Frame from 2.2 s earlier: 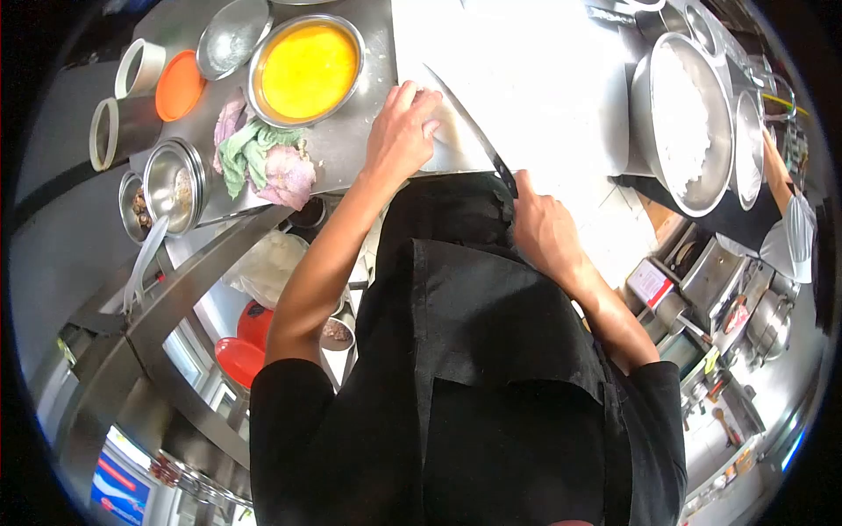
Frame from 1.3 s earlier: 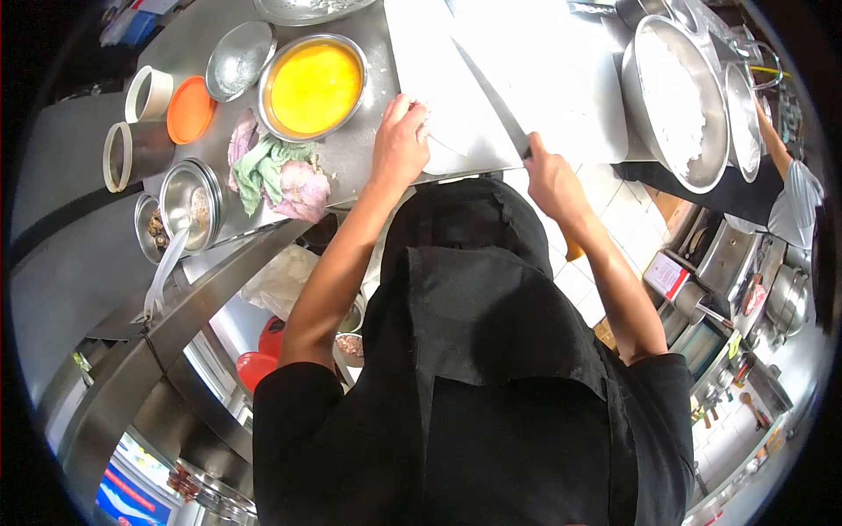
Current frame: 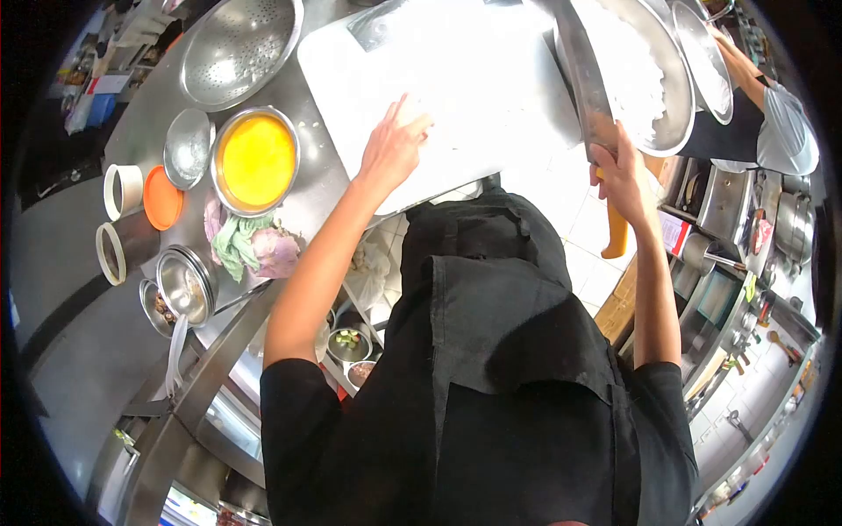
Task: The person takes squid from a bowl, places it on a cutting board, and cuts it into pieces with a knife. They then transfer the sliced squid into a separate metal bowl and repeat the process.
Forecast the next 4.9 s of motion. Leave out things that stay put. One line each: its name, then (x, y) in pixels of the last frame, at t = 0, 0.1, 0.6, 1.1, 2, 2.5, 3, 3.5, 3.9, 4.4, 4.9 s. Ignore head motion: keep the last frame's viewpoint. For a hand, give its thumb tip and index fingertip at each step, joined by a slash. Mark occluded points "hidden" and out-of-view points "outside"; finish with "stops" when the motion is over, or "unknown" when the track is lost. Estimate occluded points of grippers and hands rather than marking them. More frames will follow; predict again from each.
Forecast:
long knife with orange handle: (595, 108) (610, 117) (662, 118) (698, 120) (661, 150) (648, 151) (658, 150) (658, 124) (687, 105) (705, 103) hidden
white squid piece: (428, 116) (449, 108) (428, 130) (438, 126) (458, 121) (465, 122) (482, 131) (441, 117) (416, 122) (625, 50) hidden
left hand: (414, 133)/(427, 121) (429, 118)/(451, 95) (418, 152)/(434, 119) (515, 69)/(519, 35) (412, 93)/(418, 92) (432, 123)/(439, 108) (496, 146)/(493, 108) (454, 125)/(457, 111) (423, 117)/(421, 107) (621, 49)/(618, 21) (439, 122)/(421, 93)
right hand: (596, 145)/(600, 124) (611, 150)/(615, 127) (669, 154)/(667, 127) (702, 151)/(698, 133) (671, 194)/(663, 169) (655, 199)/(648, 171) (663, 193)/(657, 168) (669, 173)/(662, 150) (699, 147)/(693, 123) (719, 135)/(715, 124) (709, 133)/(700, 109)

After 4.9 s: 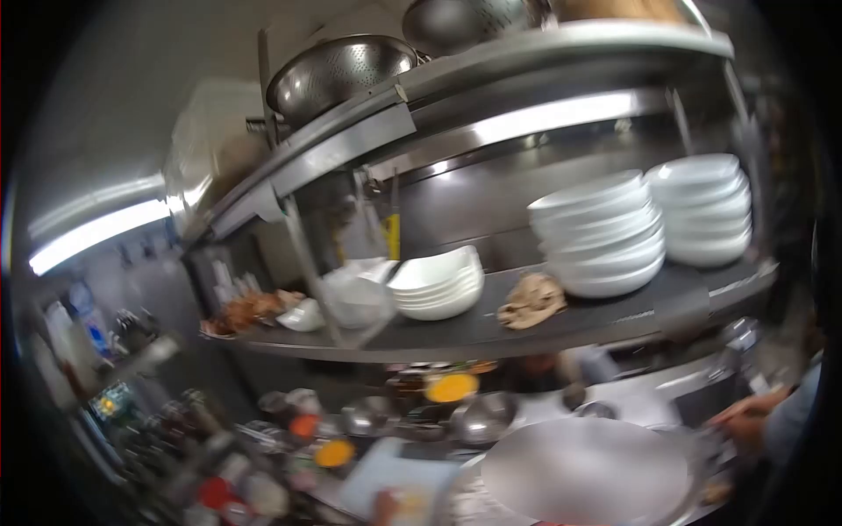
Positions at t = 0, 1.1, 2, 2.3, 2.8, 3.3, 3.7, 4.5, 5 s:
long knife with orange handle: hidden (535, 501) outside outside outside (336, 504) (391, 476) (398, 498) (394, 506)
white squid piece: hidden hidden (660, 497) (658, 498) (636, 474) (410, 485) (375, 487) (384, 490) (383, 494)
left hand: (397, 499)/(398, 483) (401, 481)/(403, 473) (652, 497)/(654, 491) (664, 496)/(658, 486) (637, 483)/(632, 468) (405, 484)/(405, 476) (362, 481)/(369, 471) (382, 490)/(383, 482) (379, 490)/(381, 483)
right hand: outside (528, 523)/(541, 518) unknown

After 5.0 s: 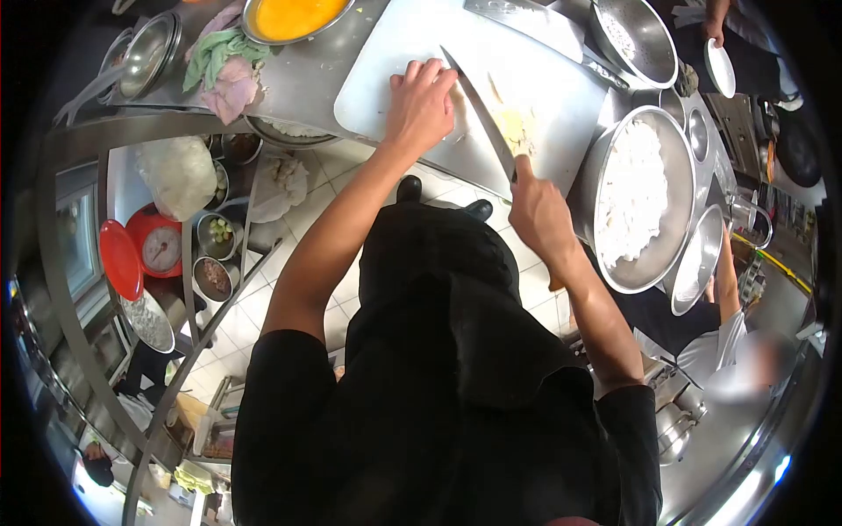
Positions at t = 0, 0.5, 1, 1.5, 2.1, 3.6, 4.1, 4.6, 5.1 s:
long knife with orange handle: (501, 151) (510, 102) (486, 133) (496, 116) (473, 111) (503, 146) (487, 123) (476, 158) (552, 116)
white squid piece: (458, 105) (452, 107) (448, 108) (449, 110) (436, 106) (447, 98) (441, 102) (446, 107) (458, 110)
left hand: (445, 94)/(453, 78) (436, 92)/(443, 76) (434, 94)/(437, 79) (425, 95)/(428, 79) (417, 97)/(421, 80) (428, 84)/(443, 68) (421, 105)/(434, 95) (426, 87)/(442, 74) (418, 117)/(431, 116)
right hand: (517, 185)/(524, 169) (513, 119)/(522, 105) (502, 158)/(505, 139) (513, 144)/(519, 123) (485, 128)/(489, 107) (512, 172)/(520, 148) (497, 151)/(505, 131) (487, 192)/(493, 177) (554, 158)/(563, 129)

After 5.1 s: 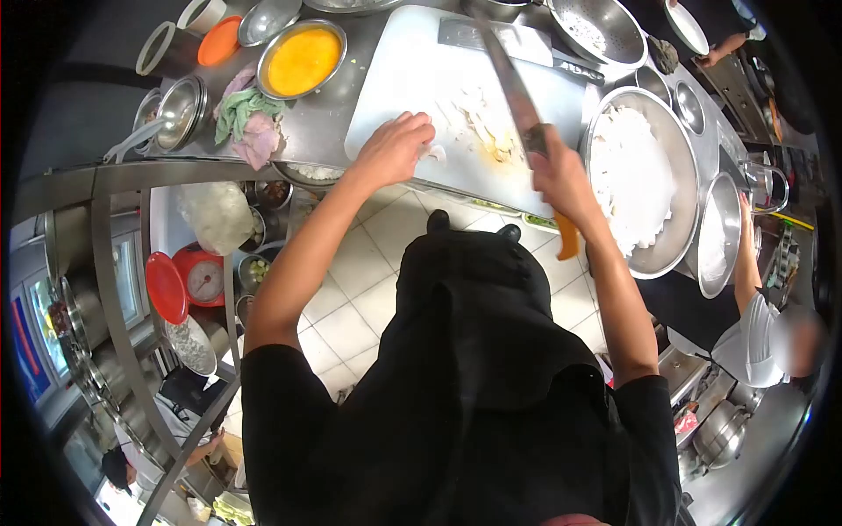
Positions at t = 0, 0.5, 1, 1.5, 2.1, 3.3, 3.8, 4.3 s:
long knife with orange handle: (526, 118) (646, 209) (642, 231) (686, 250) (683, 268) (686, 282) (676, 269) (669, 274)
white squid piece: (445, 131) (470, 102) (467, 100) (643, 150) hidden hidden hidden hidden
left hand: (413, 144)/(423, 141) (461, 112)/(476, 74) (478, 126)/(477, 110) (649, 149)/(651, 132) (430, 98)/(423, 90) (702, 236)/(707, 220) (722, 187)/(722, 184) (710, 237)/(714, 230)
right hand: (536, 156)/(540, 129) (636, 240)/(640, 225) (633, 259)/(636, 243) (683, 278)/(686, 254) (684, 302)/(689, 289) (679, 307)/(686, 293) (678, 299)/(677, 281) (669, 291)/(672, 276)

